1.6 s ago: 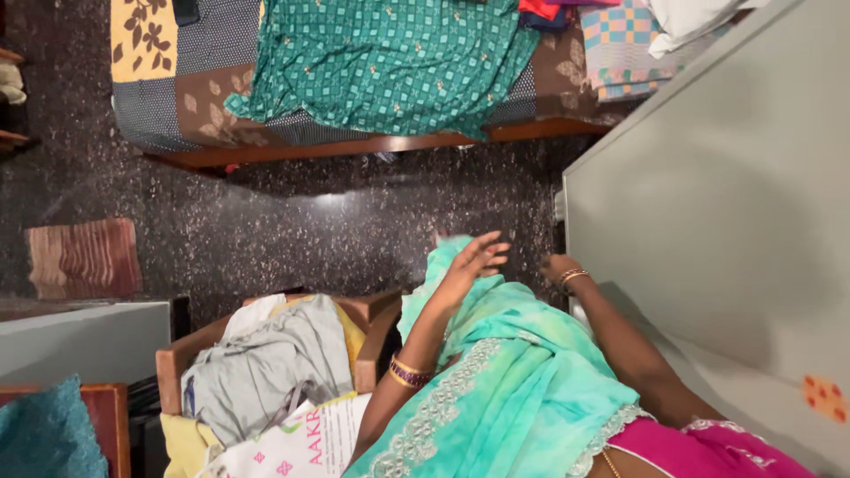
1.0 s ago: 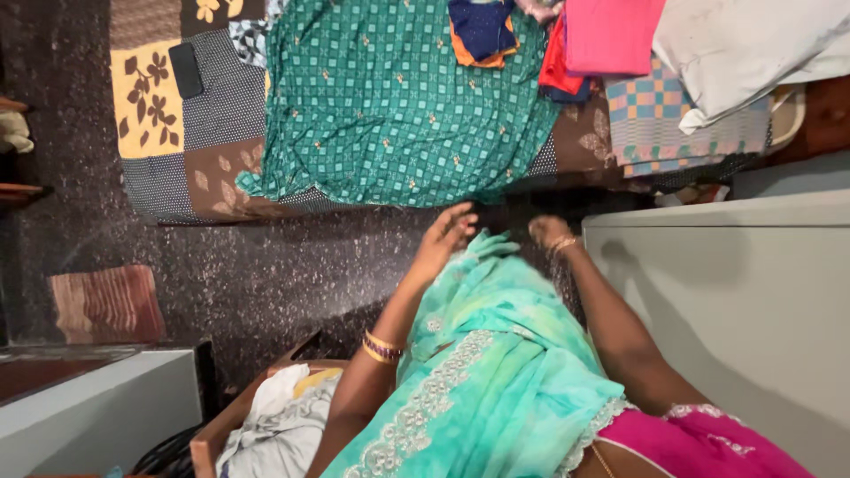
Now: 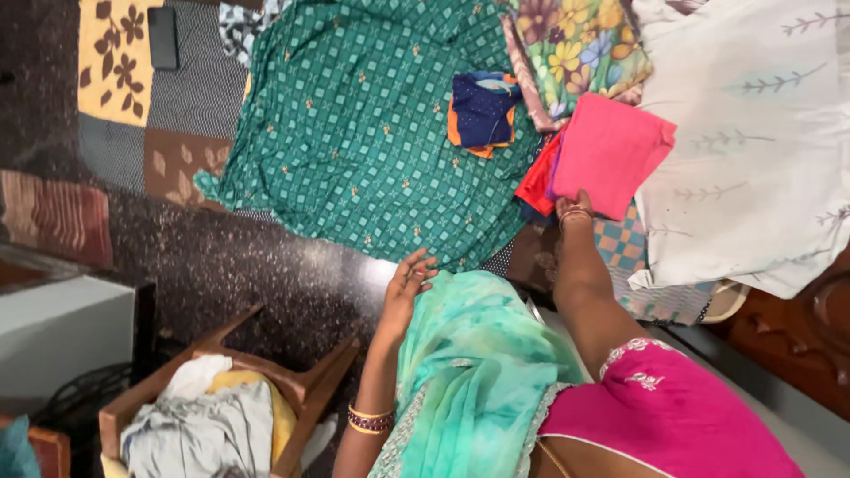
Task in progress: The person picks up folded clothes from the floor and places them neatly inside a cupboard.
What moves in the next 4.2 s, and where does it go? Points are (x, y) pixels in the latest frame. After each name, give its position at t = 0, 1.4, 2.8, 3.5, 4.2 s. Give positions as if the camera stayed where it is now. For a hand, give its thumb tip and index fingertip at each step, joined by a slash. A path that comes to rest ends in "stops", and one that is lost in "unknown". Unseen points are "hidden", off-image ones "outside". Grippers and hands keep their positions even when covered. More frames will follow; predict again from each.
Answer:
pink folded cloth: (610, 153) (348, 338) outside outside outside
left hand: (419, 268)/(423, 252) outside/(291, 455) outside outside outside
right hand: (581, 167)/(570, 178) (340, 439)/(332, 427) outside outside outside

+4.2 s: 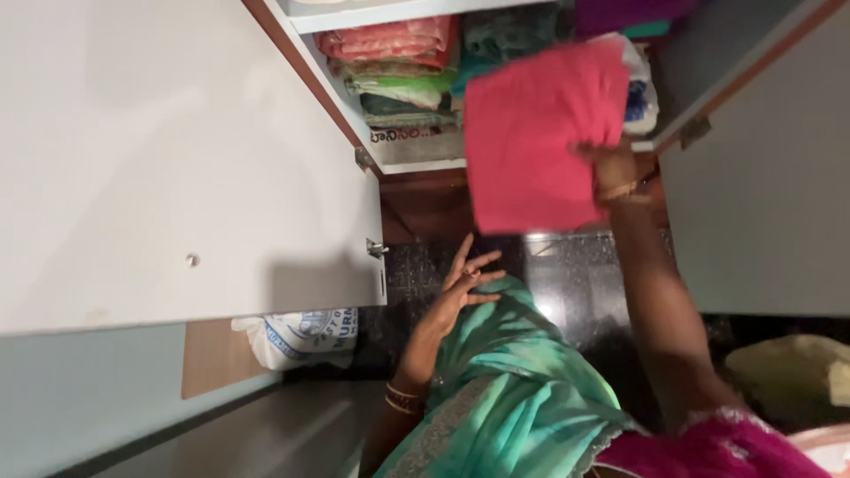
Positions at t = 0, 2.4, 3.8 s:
left hand: (473, 267)/(464, 235) (459, 419)/(442, 388) outside

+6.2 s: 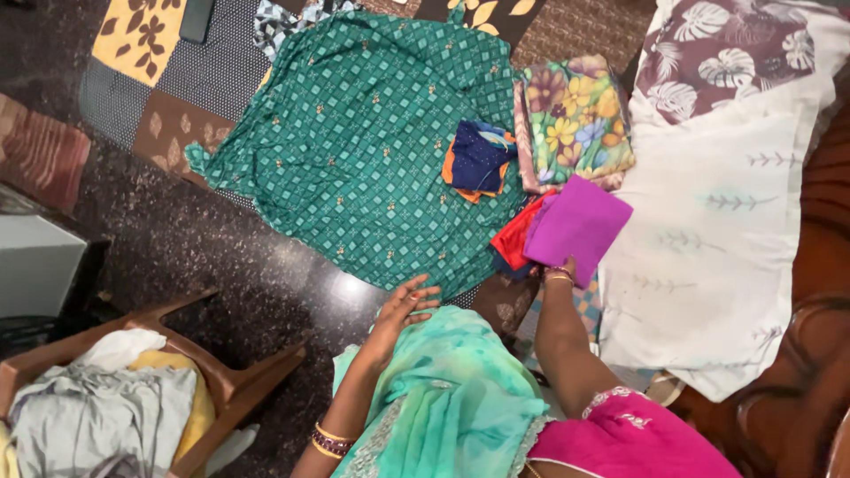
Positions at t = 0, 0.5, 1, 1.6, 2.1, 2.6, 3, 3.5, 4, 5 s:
purple folded cloth: (579, 230) (580, 205) (315, 256) outside outside outside outside outside outside hidden
left hand: (416, 292)/(426, 277) (382, 319)/(393, 297) (275, 398)/(296, 362) outside outside outside outside outside outside outside
right hand: (582, 235)/(561, 231) (574, 203)/(596, 195) (342, 329)/(334, 313) outside outside outside outside outside outside outside

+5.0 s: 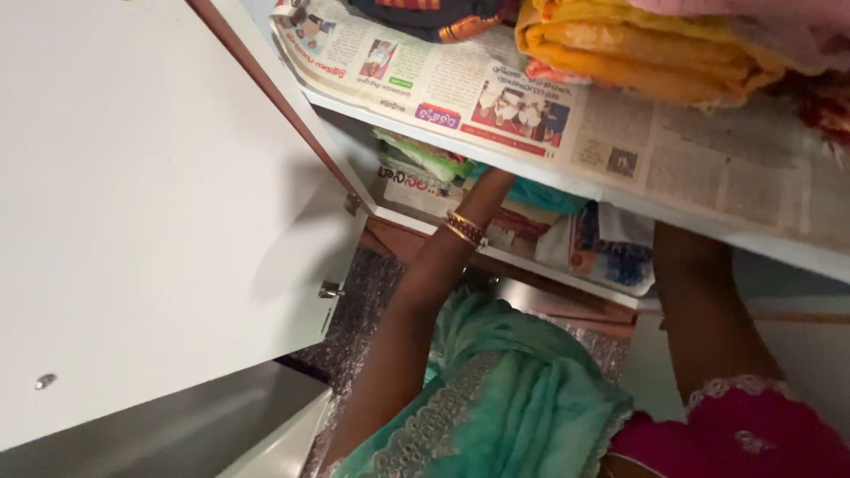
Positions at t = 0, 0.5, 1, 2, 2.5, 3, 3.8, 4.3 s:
left hand: (539, 119)/(534, 101) (503, 171)/(499, 154) (442, 347)/(453, 320) outside outside outside outside outside
right hand: (672, 85)/(686, 78) (651, 78)/(660, 69) unknown

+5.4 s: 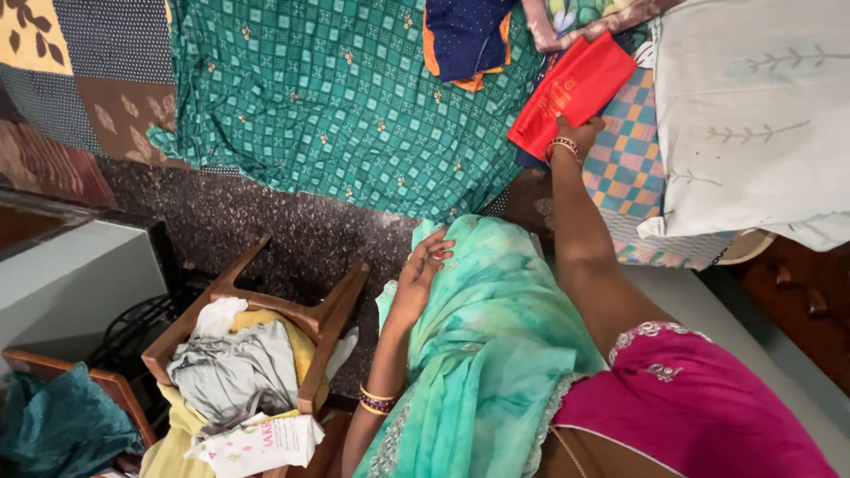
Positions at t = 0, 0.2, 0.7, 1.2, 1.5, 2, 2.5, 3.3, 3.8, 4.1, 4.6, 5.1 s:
red cloth bag with gold print: (572, 96) (566, 93) (397, 219) (320, 296) (265, 403) (279, 477) outside outside outside outside outside outside
left hand: (436, 255)/(443, 235) (437, 251)/(444, 232) (380, 247)/(351, 218) (304, 335)/(298, 332) (269, 434)/(259, 432) outside outside outside outside outside outside outside
right hand: (557, 111)/(590, 113) (543, 110)/(567, 91) (417, 241)/(404, 194) (330, 305)/(309, 262) (260, 438)/(218, 428) (269, 464)/(244, 460) outside outside outside outside outside outside

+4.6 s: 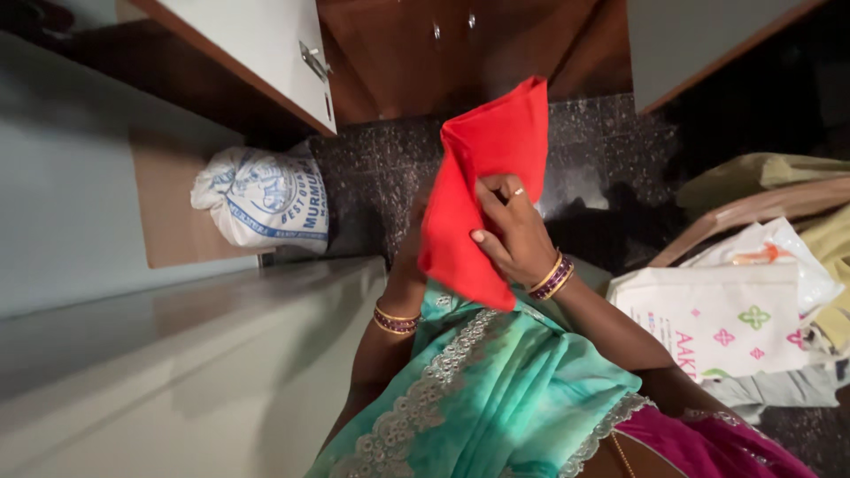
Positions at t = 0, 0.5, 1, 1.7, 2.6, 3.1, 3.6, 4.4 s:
red cloth bag with gold print: (487, 179) (462, 78) (463, 13) outside outside outside outside outside
left hand: (451, 221)/(460, 182) (439, 87)/(423, 54) (456, 35)/(455, 34) (374, 2)/(370, 10) outside outside outside outside
right hand: (472, 233)/(478, 183) (517, 89)/(520, 55) outside outside outside outside outside outside

